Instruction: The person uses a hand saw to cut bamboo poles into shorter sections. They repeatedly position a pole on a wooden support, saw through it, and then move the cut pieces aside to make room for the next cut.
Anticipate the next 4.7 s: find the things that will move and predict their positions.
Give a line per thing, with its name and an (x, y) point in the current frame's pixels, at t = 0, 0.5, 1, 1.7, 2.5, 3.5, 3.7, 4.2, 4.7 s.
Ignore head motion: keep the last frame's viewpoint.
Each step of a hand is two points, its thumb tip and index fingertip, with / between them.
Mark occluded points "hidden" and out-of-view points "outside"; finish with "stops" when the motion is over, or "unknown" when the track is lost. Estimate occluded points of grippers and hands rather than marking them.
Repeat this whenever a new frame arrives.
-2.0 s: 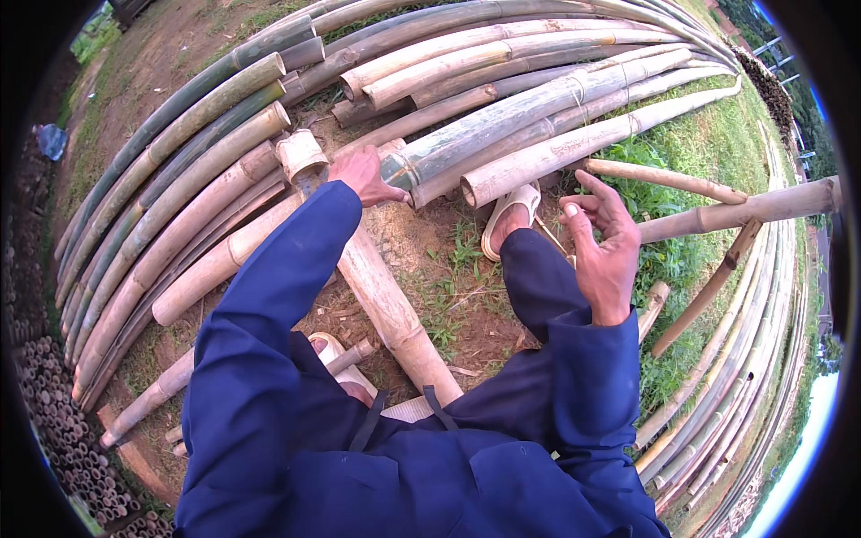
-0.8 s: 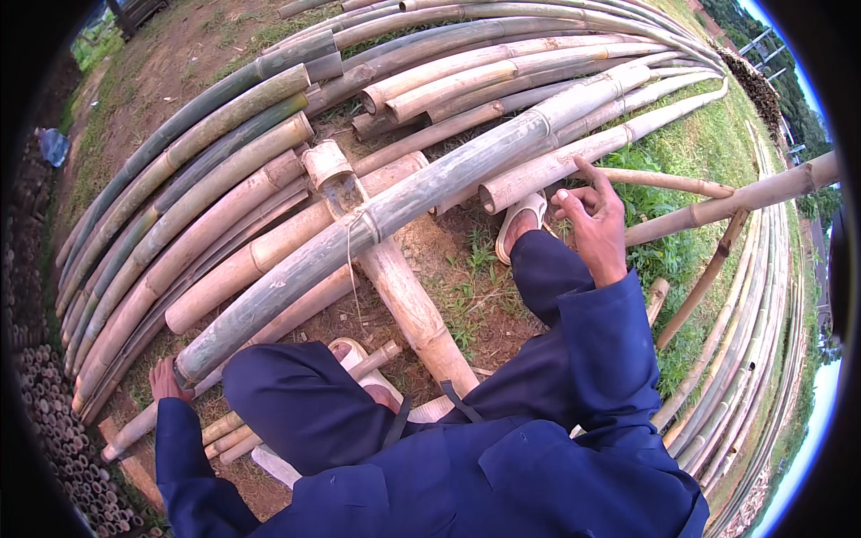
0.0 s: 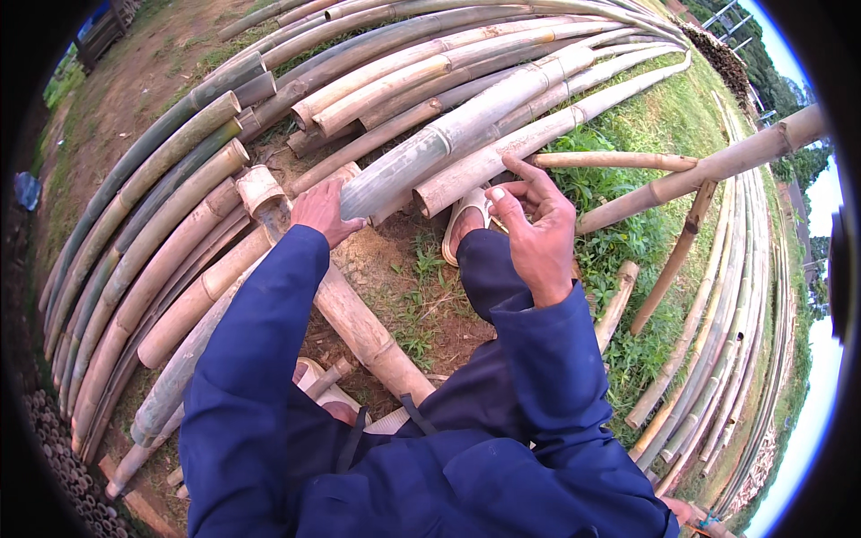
thick grey-green bamboo pole: (366, 192) (335, 210) (279, 271) stops
thin tan bamboo measuring stick: (172, 296) (172, 296) (172, 296) (172, 296) (173, 296) (172, 286) (208, 290) (196, 296) (229, 311)
left hand: (359, 221)/(334, 180) (342, 227)/(315, 176) (201, 390)/(191, 392) (240, 402)/(228, 400) (286, 412)/(262, 407) (132, 376)/(99, 373) (153, 374)/(137, 362) (218, 302)/(199, 300) (207, 386)/(176, 373)
right hand: (493, 192)/(504, 160) (491, 203)/(496, 174) (357, 351)/(338, 333) (347, 358)/(329, 345) (225, 248)/(223, 239) (298, 139)/(281, 135) (418, 99)/(410, 96) (309, 249)/(230, 208) (408, 171)/(394, 162)

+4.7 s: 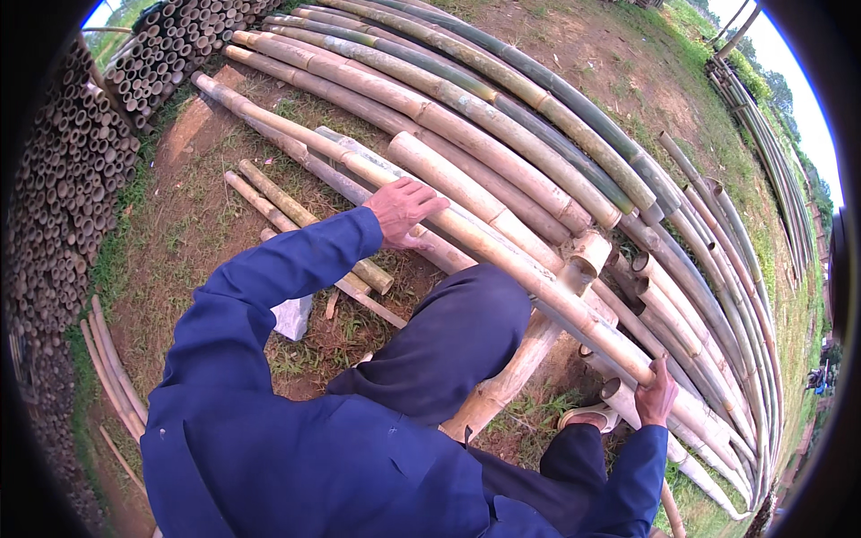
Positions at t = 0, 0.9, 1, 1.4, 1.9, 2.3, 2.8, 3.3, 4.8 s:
thick grey-green bamboo pole: (558, 315) (563, 317) (562, 316) (556, 316) (552, 308) (550, 307) (536, 299) (538, 291) (538, 291)
thin tan bamboo measuring stick: (471, 235) (570, 293) (576, 295) (581, 305) (589, 312) (594, 312) (573, 281) (544, 329) (535, 372)
left hand: (438, 246)/(442, 207) (563, 307)/(557, 278) (565, 306)/(561, 277) (561, 305)/(561, 278) (534, 280)/(545, 262) (541, 280)/(547, 259) (563, 293)/(568, 267) (469, 289)/(477, 268) (410, 267)/(418, 256)
right hand: (645, 378)/(652, 369) (642, 369)/(644, 349) (646, 368)/(648, 346) (636, 373)/(646, 351) (609, 347)/(619, 327) (614, 346)/(622, 326) (641, 362)/(653, 339) (581, 367)/(589, 342) (625, 374)/(606, 376)

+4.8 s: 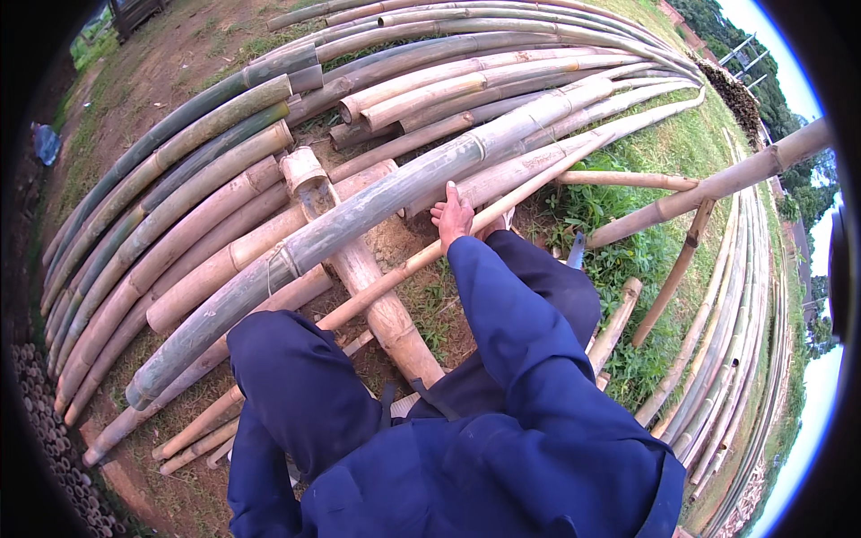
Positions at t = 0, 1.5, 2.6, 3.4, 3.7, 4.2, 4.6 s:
thick grey-green bamboo pole: (336, 229) (341, 233) (328, 247) (283, 272) (283, 270) (333, 237) (300, 262)
thin tan bamboo measuring stick: (404, 272) (402, 294) stops
left hand: (257, 358)/(251, 345) (246, 323)/(217, 288) (258, 315)/(227, 281) (187, 370)/(163, 338) (175, 371)/(152, 326) (335, 260)/(317, 213) (292, 292)/(281, 252)
right hand: (445, 182)/(443, 199) (417, 168)/(425, 183) (432, 157)/(440, 177) (384, 195)/(389, 226) (424, 162)/(426, 176) (470, 224)/(481, 200) (454, 222)/(463, 184)

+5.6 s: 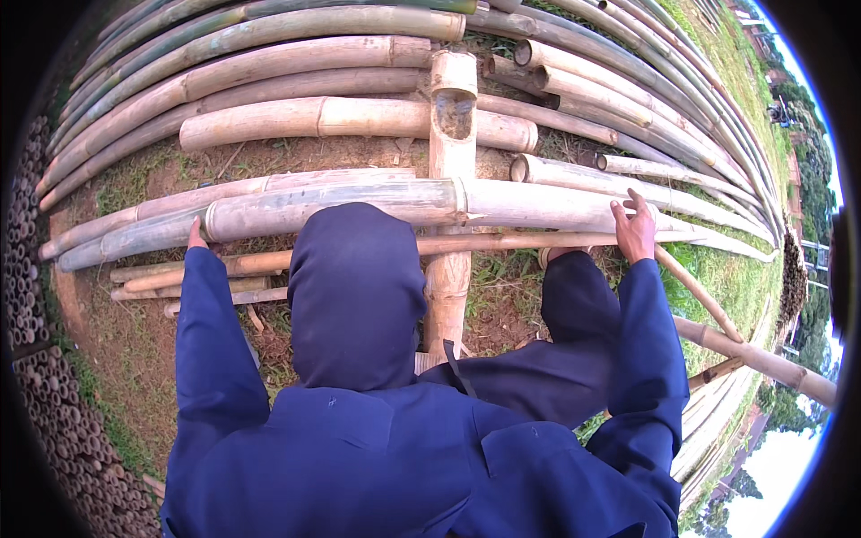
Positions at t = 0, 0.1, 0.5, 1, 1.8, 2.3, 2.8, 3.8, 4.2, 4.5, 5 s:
thick grey-green bamboo pole: (377, 200) (383, 206) (377, 216) (270, 210) (284, 143) (214, 185) (214, 185) (211, 179) (195, 197) stops
thin tan bamboo measuring stick: (451, 243) (451, 243) (451, 243) (451, 243) (444, 251) (336, 220) (264, 160) (263, 155) (233, 140) (205, 142) (235, 142)
left hand: (193, 214)/(205, 217) (196, 215)/(207, 225) (192, 219)/(214, 221) (201, 200)/(213, 204) (283, 267)/(269, 229) (282, 252)/(278, 236) (136, 201)/(114, 187) (130, 172)/(135, 171) (143, 158)/(144, 161) (148, 160)/(146, 169) (157, 158)/(155, 166)
right hand: (614, 204)/(630, 190) (624, 211)/(640, 201) (648, 222)/(657, 227) (654, 235)/(653, 238) (549, 130)/(563, 122) (528, 256)/(522, 215) (538, 219)/(540, 203) (429, 198)/(420, 165) (321, 161)/(307, 133) (303, 157)/(295, 125) (318, 161)/(308, 130)

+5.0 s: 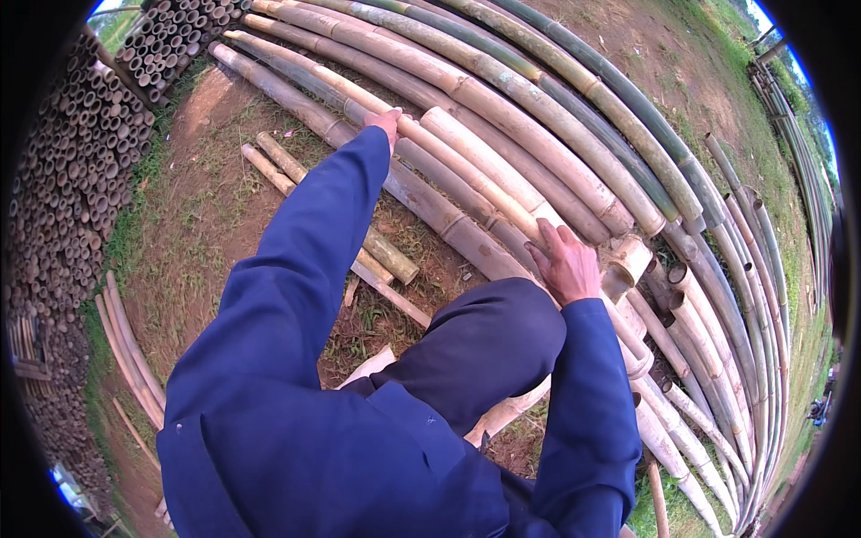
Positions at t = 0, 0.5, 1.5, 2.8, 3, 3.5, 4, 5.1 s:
thick grey-green bamboo pole: (451, 186) (451, 186) (523, 236) (555, 269) (559, 255) (579, 295) (565, 271) (552, 254)
thin tan bamboo measuring stick: (451, 159) (452, 159) (505, 215) (529, 237) (537, 229) (576, 266) (520, 214) (498, 205)
hand saw with yellow-orange handle: hidden hidden hidden (594, 524) (594, 524) (574, 529) outside (641, 440)
left hand: (403, 110)/(391, 111) (399, 102)/(388, 103) (489, 252)/(532, 200) (556, 306)/(588, 273) (561, 299)/(590, 267) (562, 296)/(600, 267) (573, 311)/(599, 275) (582, 321)/(605, 286)
right hand: (529, 248)/(542, 222) (527, 247)/(539, 220) (524, 247)/(533, 235) (615, 514)/(621, 514) (493, 503)/(499, 502) (466, 496)/(471, 498) outside (536, 449)/(542, 447)

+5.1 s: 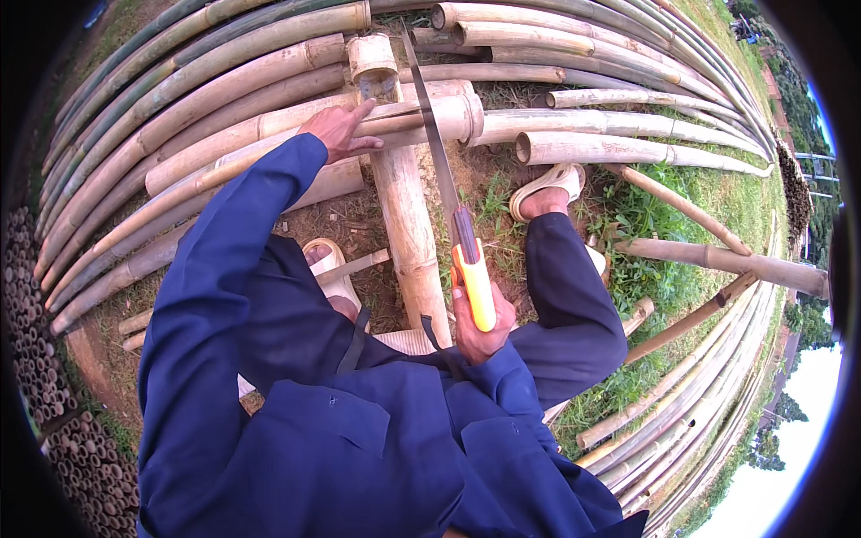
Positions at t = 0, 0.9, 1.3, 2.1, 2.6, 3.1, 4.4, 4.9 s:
thick grey-green bamboo pole: (276, 151) (276, 151) (272, 150) (265, 156) (237, 179) (237, 179) (262, 156) (255, 162)
thin tan bamboo measuring stick: (235, 167) (237, 171) (240, 163) (235, 170) (223, 165) (172, 146) (214, 139) (214, 139)
hand saw with yellow-orange handle: (453, 208) (447, 189) (442, 144) (436, 190) (435, 145) (438, 148) (428, 189) (411, 207)
left hand: (381, 147)/(372, 101) (371, 153)/(375, 103) (374, 155)/(379, 105) (371, 157)/(375, 105) (365, 143)/(357, 121) (314, 88)/(295, 79) (378, 151)/(366, 111) (376, 155)/(363, 115)
right hand: (458, 288)/(463, 280) (446, 269)/(451, 254) (436, 223)/(440, 212) (448, 284)/(453, 269) (435, 218)/(438, 210) (443, 218)/(445, 211) (450, 302)/(453, 294) (453, 318)/(455, 301)

